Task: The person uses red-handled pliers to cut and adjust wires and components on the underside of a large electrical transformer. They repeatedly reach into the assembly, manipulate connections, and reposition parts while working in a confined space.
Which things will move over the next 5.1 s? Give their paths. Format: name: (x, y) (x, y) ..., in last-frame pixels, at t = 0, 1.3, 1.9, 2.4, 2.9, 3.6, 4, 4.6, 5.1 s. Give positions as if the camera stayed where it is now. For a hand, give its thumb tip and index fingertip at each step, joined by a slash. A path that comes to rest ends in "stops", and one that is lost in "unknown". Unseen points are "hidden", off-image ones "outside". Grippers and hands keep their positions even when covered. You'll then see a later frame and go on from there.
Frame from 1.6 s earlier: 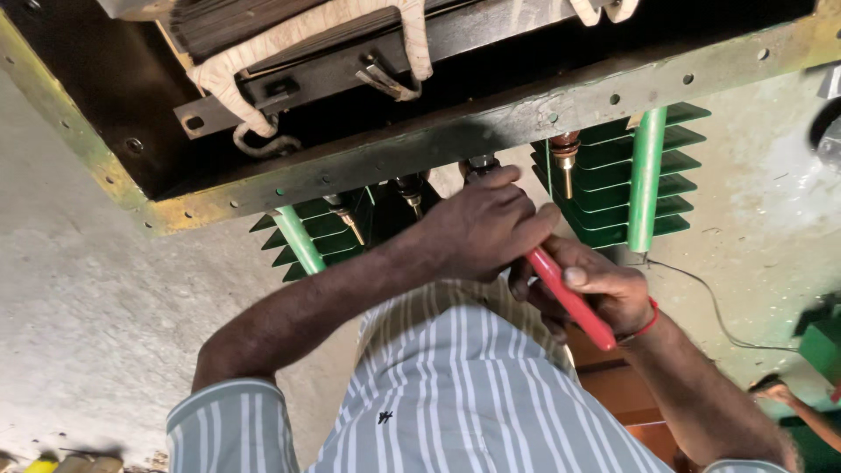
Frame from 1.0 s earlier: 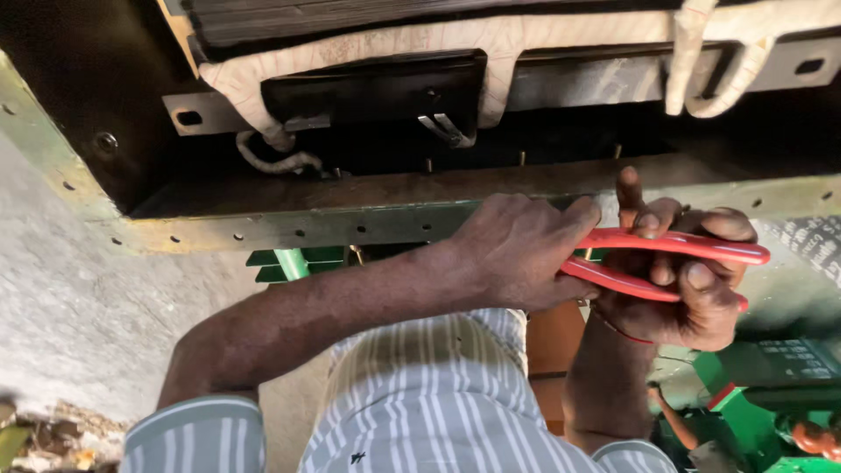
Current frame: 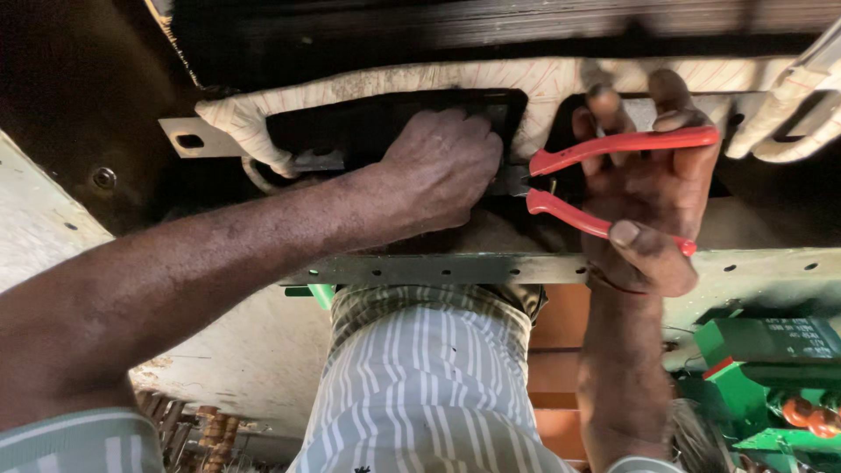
red-handled cutting pliers: (585, 184) (411, 145) (463, 143) (500, 239) (552, 202) (515, 184) (509, 231) (546, 194) (521, 135)
wire lead with forked bare metal ends: hidden hidden hidden hidden (470, 184) (474, 173) (465, 168) (468, 199) (466, 211)
left hand: (462, 185)/(468, 166) (455, 205)/(458, 187) (432, 169)/(429, 166) (428, 151)/(433, 141) (428, 200)/(425, 193) (438, 188)/(440, 174) (423, 173)/(439, 166) (430, 214)/(440, 178) (430, 208)/(455, 176)
right hand: (605, 228)/(657, 130) (405, 197)/(408, 119) (436, 179)/(442, 117) (484, 243)/(503, 220) (541, 262)/(638, 130) (501, 226)/(504, 163) (495, 246)/(503, 213) (558, 248)/(658, 112) (566, 200)/outside

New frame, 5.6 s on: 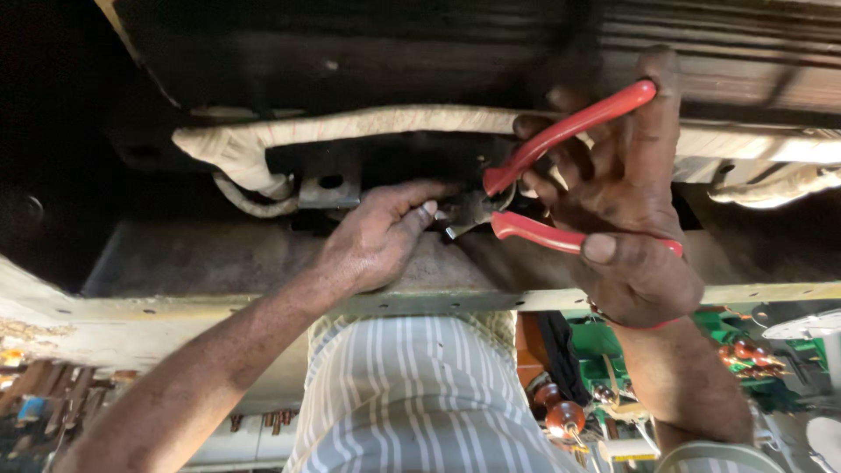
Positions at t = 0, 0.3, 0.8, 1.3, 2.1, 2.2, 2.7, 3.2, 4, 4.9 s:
red-handled cutting pliers: (545, 191) (538, 192) (515, 170) (527, 185) (526, 132) (513, 140) (490, 140) (470, 144) (480, 164) (521, 197)
left hand: (432, 207)/(452, 190) (432, 207)/(452, 189) (422, 211)/(434, 192) (529, 249)/(519, 90) (517, 181)/(503, 133) (518, 176)/(491, 114) (519, 169)/(455, 92) (499, 174)/(406, 54) (489, 183)/(489, 108) (439, 183)/(443, 140)
right hand: (585, 255)/(651, 62) (562, 232)/(662, 67) (565, 193)/(598, 46) (564, 176)/(577, 85) (506, 131)/(521, 153) (501, 133)/(516, 138) (519, 157)/(499, 117) (480, 162)/(455, 78) (505, 108)/(506, 111) (528, 241)/(556, 66)

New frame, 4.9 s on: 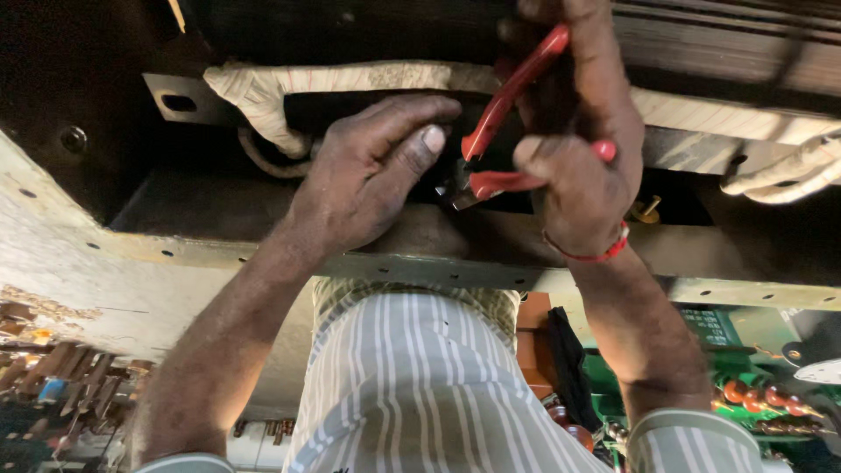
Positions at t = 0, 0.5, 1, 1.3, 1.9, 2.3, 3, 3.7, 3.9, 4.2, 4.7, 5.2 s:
red-handled cutting pliers: (515, 142) (617, 187) (556, 161) (539, 158) (526, 146) (504, 140) (499, 127) (494, 115) (494, 112) (486, 105) (641, 220) (554, 242)
left hand: (442, 141)/(451, 106) (410, 130)/(418, 89) (440, 157)/(463, 129) (467, 160)/(488, 140) (532, 229)/(488, 81) (525, 209)/(489, 97) (486, 186)/(492, 148) (480, 178)/(500, 121) (497, 198)/(495, 137) (493, 187)/(487, 120) (443, 202)/(431, 189) (433, 216)/(429, 210)
right hand: (520, 185)/(553, 14) (730, 170)/(775, 36) (609, 210)/(659, 20) (593, 190)/(629, 19) (572, 144)/(564, 45) (494, 140)/(500, 60) (426, 84)/(449, 103) (500, 120)/(488, 44) (509, 121)/(486, 36) (497, 121)/outside (627, 291)/(799, 128) (530, 269)/(558, 224)

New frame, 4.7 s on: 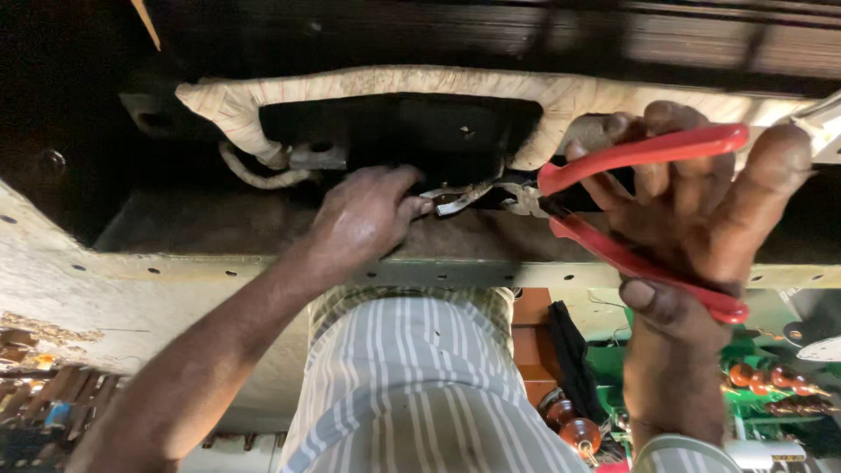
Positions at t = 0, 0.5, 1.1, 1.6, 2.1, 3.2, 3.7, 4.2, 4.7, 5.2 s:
red-handled cutting pliers: (618, 210) (537, 238) (496, 227) (493, 225) (490, 224) (528, 196) (567, 214) (491, 189) (599, 210) (536, 181)
wire lead with forked bare metal ends: (463, 198) (461, 205) (478, 199) (487, 203) (474, 207) (477, 207) (489, 214) (490, 217) (497, 221) (488, 224)
left hand: (429, 204)/(417, 192) (420, 218)/(416, 212) (447, 200)/(443, 202) (469, 214)/(460, 205) (462, 197)/(463, 193) (433, 190)/(437, 186) (455, 204)/(455, 197) (464, 209)/(464, 201) (460, 202)/(460, 195) (464, 203)/(462, 193)
right hand: (608, 281)/(763, 110) (516, 265)/(538, 219) (479, 240)/(493, 176) (477, 241)/(496, 181) (480, 235)/(478, 178) (511, 245)/(505, 147) (570, 260)/(620, 210) (498, 206)/(524, 178) (582, 181)/(593, 163) (499, 195)/(531, 170)

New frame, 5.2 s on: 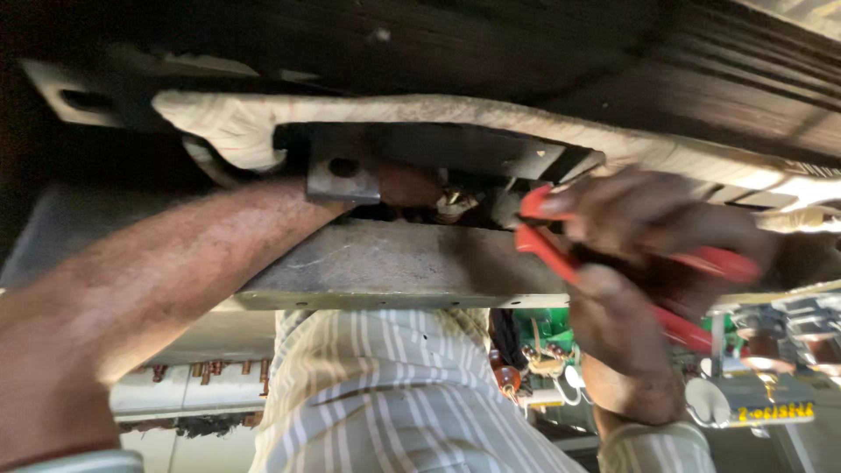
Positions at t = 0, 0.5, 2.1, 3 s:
red-handled cutting pliers: (598, 250) (574, 228) (717, 351) (645, 389)
wire lead with forked bare metal ends: (460, 204) (456, 205) (477, 182) hidden
left hand: (439, 180)/(434, 166) (445, 183)/(438, 166) (458, 260)/(414, 188) unknown
right hand: (556, 256)/(590, 232) (536, 233)/(569, 198) (730, 391)/outside (653, 417)/(723, 398)

